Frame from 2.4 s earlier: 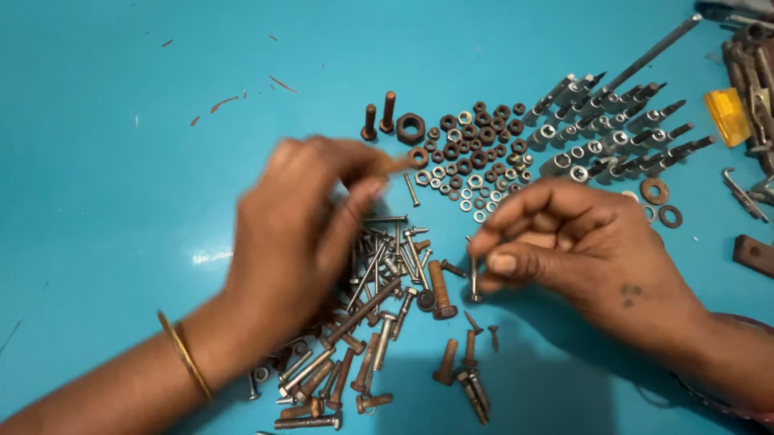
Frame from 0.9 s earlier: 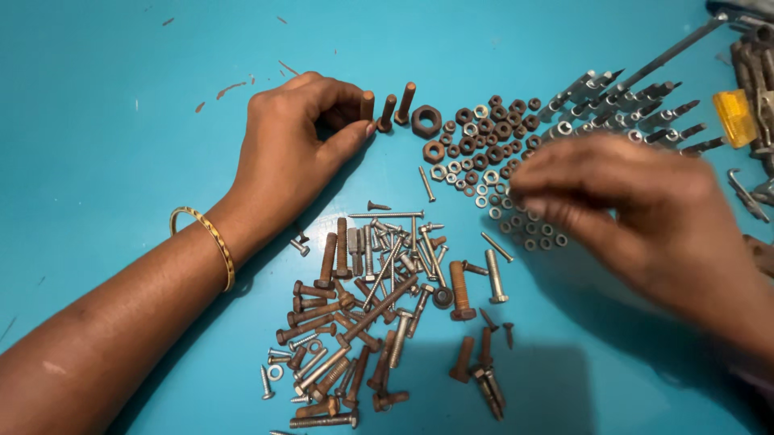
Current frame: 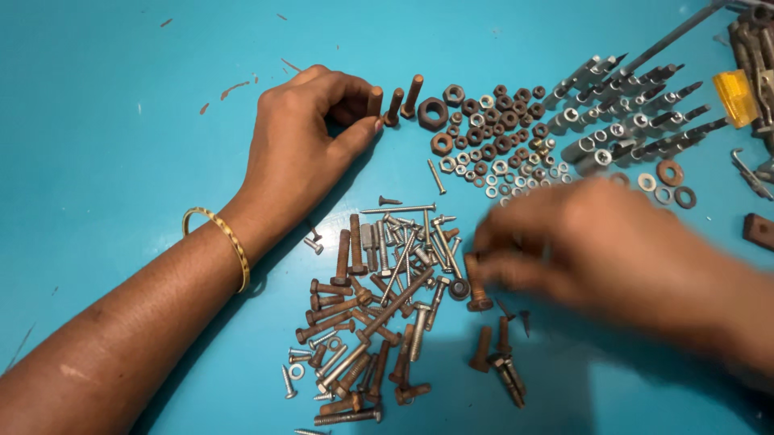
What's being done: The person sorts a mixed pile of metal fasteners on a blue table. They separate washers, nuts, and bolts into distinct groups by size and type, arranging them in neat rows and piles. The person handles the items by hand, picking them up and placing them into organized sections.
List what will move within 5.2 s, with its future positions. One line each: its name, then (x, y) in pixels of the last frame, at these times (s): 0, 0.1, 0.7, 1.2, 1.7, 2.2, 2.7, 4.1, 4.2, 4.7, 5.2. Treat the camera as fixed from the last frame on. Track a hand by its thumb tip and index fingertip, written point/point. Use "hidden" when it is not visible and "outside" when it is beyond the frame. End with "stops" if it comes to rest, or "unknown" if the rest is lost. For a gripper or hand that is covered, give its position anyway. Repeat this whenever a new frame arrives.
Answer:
thick rusty hex bolt: (375, 105) (370, 109) (352, 124) stops
thick rusty hex bolt: (475, 284) (472, 289) (454, 281) (329, 116) (315, 136) stops
slim rusty hex bolt: (342, 257) (342, 257) (342, 257) hidden hidden hidden hidden (291, 142) (293, 142) (316, 146) (307, 147)
slim rusty bolt: (357, 244) (357, 244) (357, 244) (354, 232) (339, 220) (336, 248) hidden hidden hidden (297, 178) (285, 167)
grey hex standoff: (369, 244) (369, 244) (369, 244) (369, 244) (369, 244) (379, 201) (390, 149) (394, 122) (396, 124) (396, 127) (397, 135)
left hand: (373, 124)/(370, 99) (369, 124)/(365, 94) (330, 120)/(325, 109) (362, 248)/(321, 212) (335, 234)/(315, 223) (329, 257)/(322, 210) (357, 244)/(350, 227) (302, 157)/(286, 142) (299, 154)/(289, 134) (314, 141)/(310, 123) (291, 132)/(285, 111)
right hand: (490, 273)/(486, 251) (482, 305)/(474, 274) (479, 272)/(474, 256) (347, 114)/(351, 100) (389, 181)/(378, 170) (394, 255)/(375, 234) (409, 156)/(398, 129) (413, 131)/(407, 105) (414, 130)/(408, 104) (412, 137)/(407, 109) (414, 142)/(409, 113)

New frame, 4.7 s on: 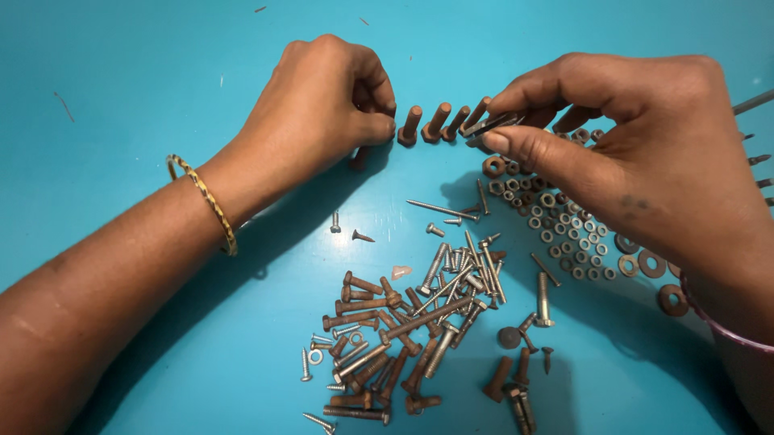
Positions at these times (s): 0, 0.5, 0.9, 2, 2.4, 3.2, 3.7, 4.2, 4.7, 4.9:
slim rusty hex bolt: (389, 128) (390, 98) stops
slim rusty bolt: (360, 157) (351, 144) (356, 139) (367, 111) (372, 96) stops
grey hex standoff: (491, 124) (488, 133) (487, 135) (426, 160) (315, 118) (349, 102) stops
small rusty bolt: hidden hidden hidden hidden hidden hidden (393, 273) (386, 162) (351, 133) (352, 135)
left hand: (382, 124)/(382, 106) (361, 110)/(360, 88) (363, 121)/(359, 94) (433, 191)/(421, 126) (322, 132)/(316, 97) (338, 257)/(332, 223) (357, 320)/(366, 289) (383, 277)/(376, 249) (369, 288)/(382, 261) (372, 289)/(382, 255)
right hand: (499, 139)/(499, 110) (497, 145)/(499, 114) (496, 149)/(495, 118) (452, 164)/(450, 134) (435, 173)/(425, 140) (373, 280)/(364, 262) (413, 295)/(415, 264) (418, 175)/(413, 154) (384, 133)/(371, 127) (382, 146)/(367, 127)

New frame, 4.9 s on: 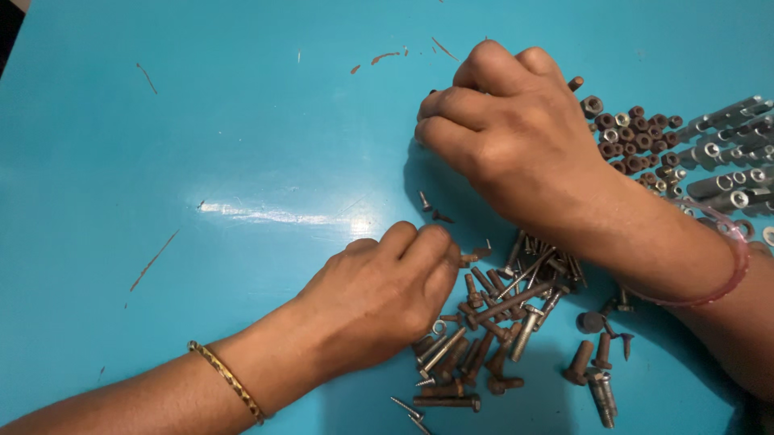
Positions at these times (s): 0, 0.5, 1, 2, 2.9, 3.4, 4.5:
short rusty round-head bolt: hidden hidden (418, 217) (438, 142) stops
small slim rusty bolt: hidden hidden (404, 207) (392, 197) (447, 129) (452, 132) (452, 132)
small slim rusty bolt: hidden (446, 261) (417, 203) (403, 193) (406, 125) (427, 141) (475, 141)
left hand: (429, 291)/(438, 256) (413, 279)/(426, 243) (403, 227)/(422, 215) (394, 222)/(406, 204) (419, 147)/(414, 120) (435, 165)/(429, 137) (414, 317)/(418, 308)
right hand: (445, 146)/(430, 127) (484, 199)/(475, 176) (429, 249)/(431, 222) (452, 181)/(441, 154) (467, 125)/(478, 112) (472, 154)/(473, 118) (497, 140)/(497, 118)

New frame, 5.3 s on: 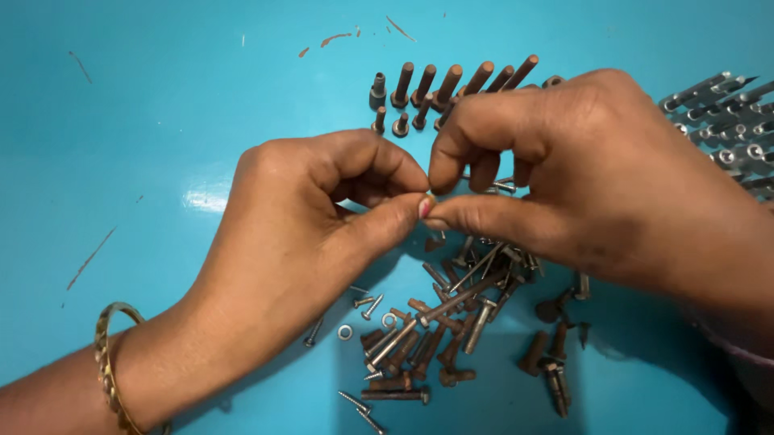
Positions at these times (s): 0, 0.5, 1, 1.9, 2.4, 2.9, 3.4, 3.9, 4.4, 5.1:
short rusty screw: (429, 199) (486, 132) (461, 130) (469, 132) stops
tiny rusty screw: hidden hidden hidden (513, 158) (475, 124) (484, 137) stops
long dark rusty bolt: (461, 297) (461, 297) (461, 297) (461, 302) (461, 200) (452, 186) (565, 119) (508, 114) (529, 176) (529, 176)
left hand: (417, 206)/(422, 194) (375, 323)/(367, 322) (405, 274)/(373, 275) (436, 336)/(405, 317) (444, 247)/(441, 234) (435, 238)/(439, 211) (442, 286)/(448, 266) (391, 323)/(412, 296) (385, 325)/(404, 297) (426, 228)/(428, 208)
right hand: (459, 227)/(457, 179) (496, 133)/(489, 112) (466, 132)/(470, 108) (534, 160)/(528, 143) (484, 122)/(480, 105) (525, 181)/(499, 146) (596, 114)/(591, 97) (525, 97)/(531, 74) (551, 111)/(564, 65) (559, 204)/(536, 153)

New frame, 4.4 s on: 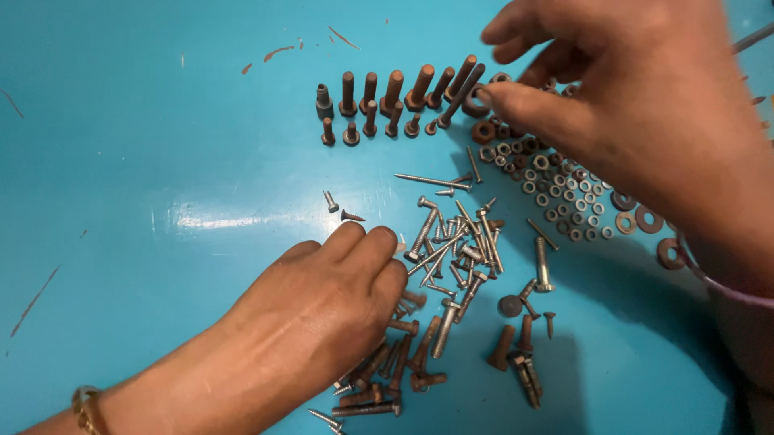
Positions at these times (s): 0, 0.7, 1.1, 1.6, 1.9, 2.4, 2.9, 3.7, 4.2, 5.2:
long dark rusty bolt: (461, 95) (461, 95) (461, 95) (461, 95) (461, 95) (475, 154) (494, 87) (477, 91) stops
medium dark rusty bolt: hidden hidden (493, 85) (449, 111) stops
small dark screw: hidden (386, 209) (382, 210) (389, 216) (387, 216) (385, 219) (385, 221) (388, 220) (389, 218) (472, 132)
left hand: (353, 325)/(370, 295) (381, 224)/(382, 204) (377, 227)/(377, 211) (385, 231)/(384, 215) (382, 232)/(381, 217) (382, 235)/(379, 218) (384, 237)/(380, 223) (384, 237)/(381, 221) (379, 222)/(369, 207) (404, 265)/(407, 247)
right hand: (495, 93)/(502, 44) (511, 187)/(484, 137) (507, 88)/(511, 65) (458, 104)/(453, 74) (516, 159)/(519, 140) (501, 192)/(526, 171) (529, 80)/(529, 49) (498, 89)/(498, 59) (412, 241)/(407, 220) (484, 134)/(482, 116)

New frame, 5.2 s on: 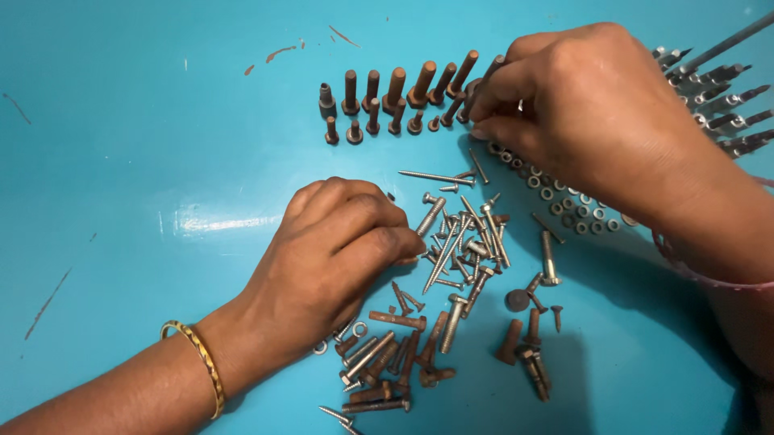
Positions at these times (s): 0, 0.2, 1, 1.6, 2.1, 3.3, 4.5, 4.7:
silver hex bolt: (429, 217) (429, 217) (432, 221) (449, 140) (450, 140) (450, 140) (450, 140) hidden
left hand: (407, 265)/(410, 247) (408, 266)/(411, 248) (412, 249)/(408, 220) (411, 240)/(411, 170) (401, 225)/(406, 165) (464, 244)/(502, 215) (509, 313)/(506, 240) (511, 316)/(503, 248)
right hand: (486, 132)/(484, 115) (483, 141)/(482, 120) (475, 219)/(451, 197) (463, 134)/(455, 122) (467, 216)/(463, 204) (525, 268)/(525, 244) (528, 181)/(521, 159) (469, 189)/(451, 168)

